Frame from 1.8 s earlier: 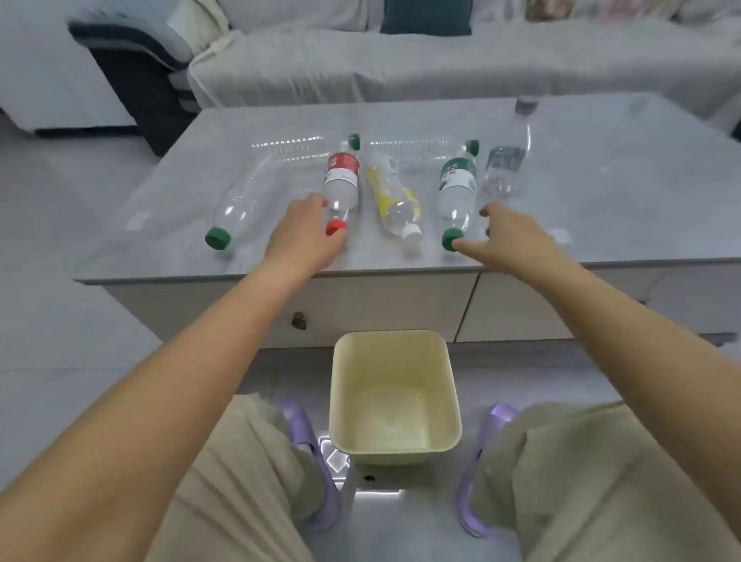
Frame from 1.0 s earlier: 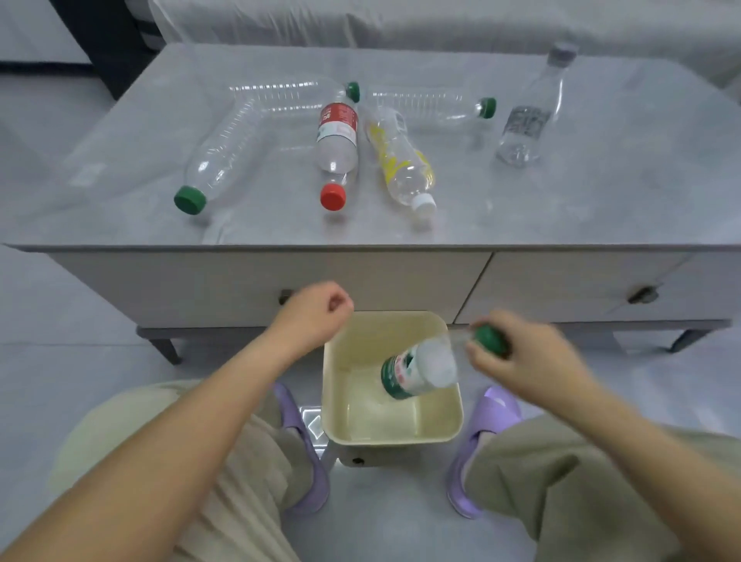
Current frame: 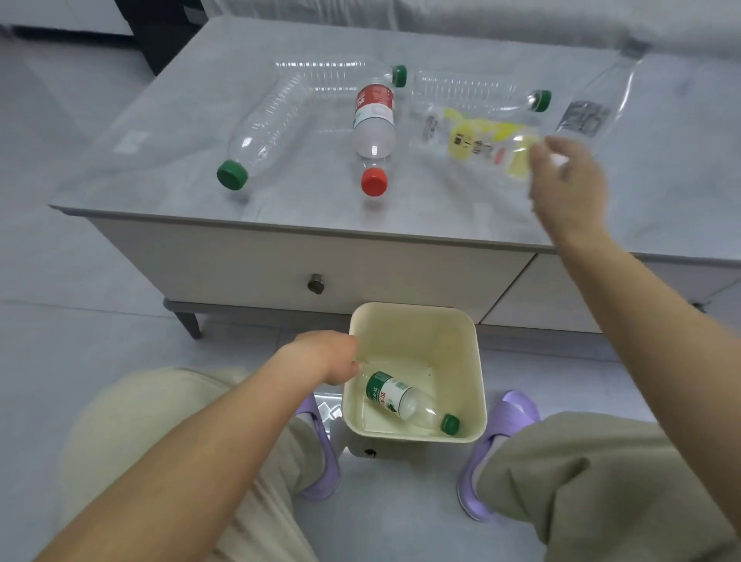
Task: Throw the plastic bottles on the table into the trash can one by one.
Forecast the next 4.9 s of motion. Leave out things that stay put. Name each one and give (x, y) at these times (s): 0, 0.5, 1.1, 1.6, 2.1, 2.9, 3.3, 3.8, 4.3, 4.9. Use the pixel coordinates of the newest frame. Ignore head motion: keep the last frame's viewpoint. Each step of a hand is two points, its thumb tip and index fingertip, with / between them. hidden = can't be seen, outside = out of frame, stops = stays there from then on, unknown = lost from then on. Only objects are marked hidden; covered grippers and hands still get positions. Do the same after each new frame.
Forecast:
yellow-label bottle with white cap: (486, 143) (447, 358) (429, 371) stops
red-label bottle with red cap: (374, 131) (374, 131) (374, 131) (375, 125) (435, 378) (411, 409) stops
clear ribbed bottle with green cap: (269, 127) (269, 127) (269, 127) (269, 127) (269, 127) (301, 116) (386, 332) (416, 370) stops
clear bottle with grey cap: (597, 102) (597, 102) (597, 102) (597, 102) (597, 102) (597, 102) (597, 102) (597, 102) (597, 102) (514, 216)
left hand: (356, 359)/(344, 354) (349, 360)/(341, 357) (356, 352)/(345, 339) (354, 337)/(343, 324) (350, 310)/(337, 295) (256, 165)/(242, 158) (385, 334)/(376, 292) (408, 335)/(401, 305) (423, 175)/(422, 160) (411, 173)/(399, 157)
right hand: (532, 141)/(532, 139) (486, 344)/(485, 328) (462, 230)/(461, 252) (381, 158)/(401, 126) (487, 355)/(486, 346) (510, 308)/(507, 294) (525, 313)/(522, 301) (521, 310)/(514, 296) (620, 91)/(652, 59) (542, 155)/(560, 158)

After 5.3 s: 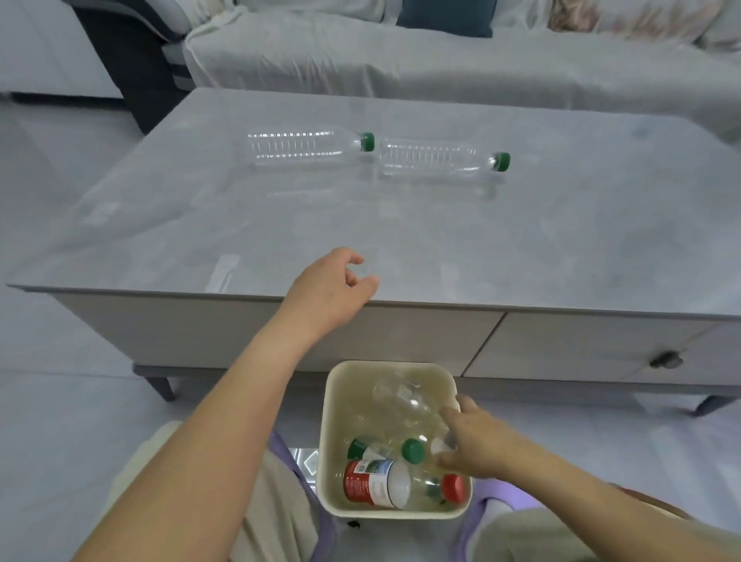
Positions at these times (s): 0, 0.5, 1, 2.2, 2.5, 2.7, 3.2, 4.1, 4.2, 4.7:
clear bottle with grey cap: (411, 408) (412, 401) (367, 424) (356, 422) stops
clear ribbed bottle with green cap: (441, 160) (441, 160) (441, 160) (431, 169) (464, 213) (506, 384) (407, 403) (434, 389) (447, 391) (426, 400)
left hand: (375, 272)/(363, 254) (373, 263)/(362, 254) (378, 274)/(368, 266) (346, 243)/(333, 237) (356, 253)/(348, 243) (382, 321)/(378, 312) (360, 387)/(354, 373) (435, 398)/(441, 344) (440, 399)/(446, 352) (417, 410)/(428, 384)
right hand: (434, 448)/(439, 414) (446, 428)/(437, 389) (385, 493)/(385, 458) (449, 197)/(463, 153) (480, 258)/(485, 228) (510, 410)/(521, 367) (420, 381)/(424, 373) (462, 399)/(477, 379) (462, 399)/(475, 383) (453, 465)/(432, 409)

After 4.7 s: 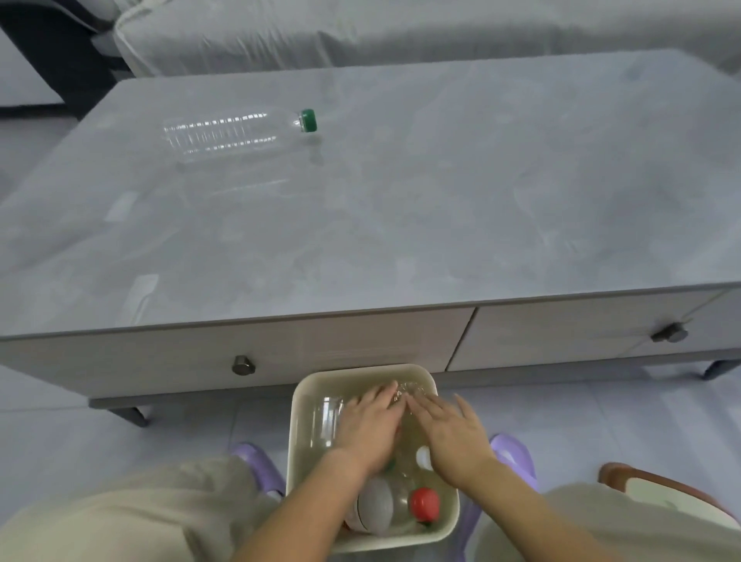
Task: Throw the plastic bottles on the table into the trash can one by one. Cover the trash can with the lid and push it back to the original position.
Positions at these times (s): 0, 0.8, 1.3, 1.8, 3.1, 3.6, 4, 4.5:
clear ribbed bottle with green cap: (237, 132) (237, 132) (250, 134) (278, 274) (544, 413) stops
cream plastic trash can: (372, 458) (372, 458) (372, 458) (372, 458) (372, 458) (372, 458) (449, 450) (523, 461)
left hand: (395, 417)/(407, 386) (208, 147)/(150, 80) (216, 171)/(197, 135) (238, 404)/(196, 159) (373, 469)/(363, 418) (313, 498)/(286, 453) (392, 496)/(393, 457) (461, 483)/(467, 444)
right hand: (438, 475)/(412, 413) (324, 188)/(325, 141) (301, 195)/(306, 143) (277, 393)/(303, 274) (442, 474)/(449, 448) (455, 446)/(456, 402) (544, 504)/(539, 494) (663, 537)/outside

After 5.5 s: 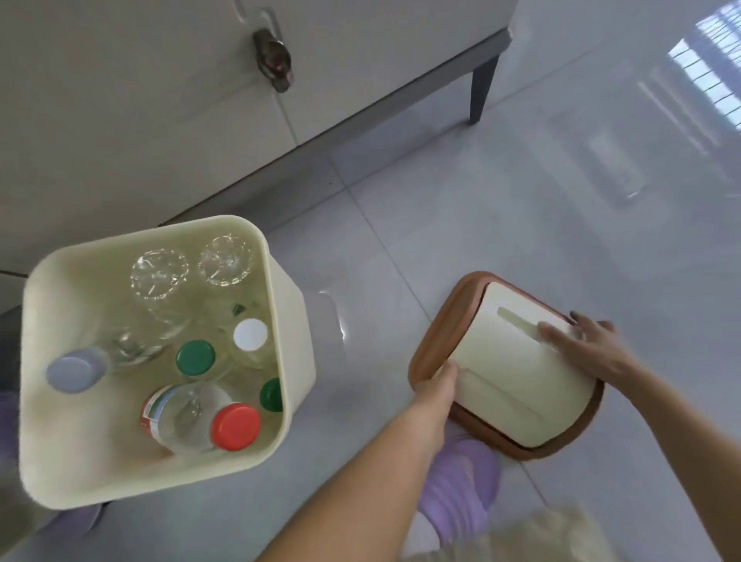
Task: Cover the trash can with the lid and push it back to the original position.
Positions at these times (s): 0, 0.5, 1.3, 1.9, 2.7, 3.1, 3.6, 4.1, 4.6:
brown and cream swing lid: (509, 365) (442, 344) outside (2, 410) (24, 397) (17, 407) (45, 395) (75, 383) outside
left hand: (463, 354)/(453, 372) (406, 330)/(388, 324) outside (11, 388)/(60, 356) (31, 378)/(61, 354) (23, 387)/(74, 382) (39, 362)/(87, 369) (51, 351)/(92, 353) outside/(54, 394)
right hand: (531, 323)/(560, 321) (523, 359)/(525, 362) (261, 390)/(270, 398) (229, 364)/(255, 310) (252, 359)/(277, 303) (241, 354)/(270, 298) (230, 320)/(277, 299) (240, 312)/(291, 288) (143, 341)/(214, 309)

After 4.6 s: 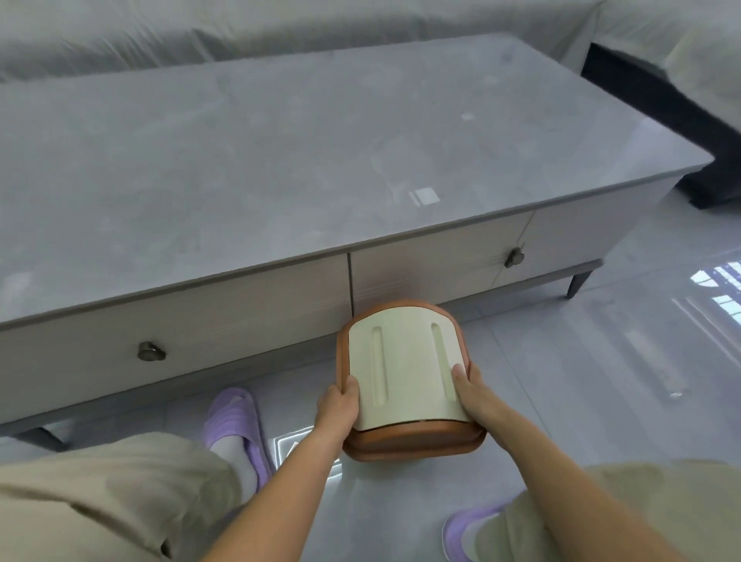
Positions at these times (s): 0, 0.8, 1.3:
brown and cream swing lid: (408, 378) outside outside
left hand: (351, 374)/(347, 385) outside outside
right hand: (453, 360)/(462, 359) outside/(42, 447) outside

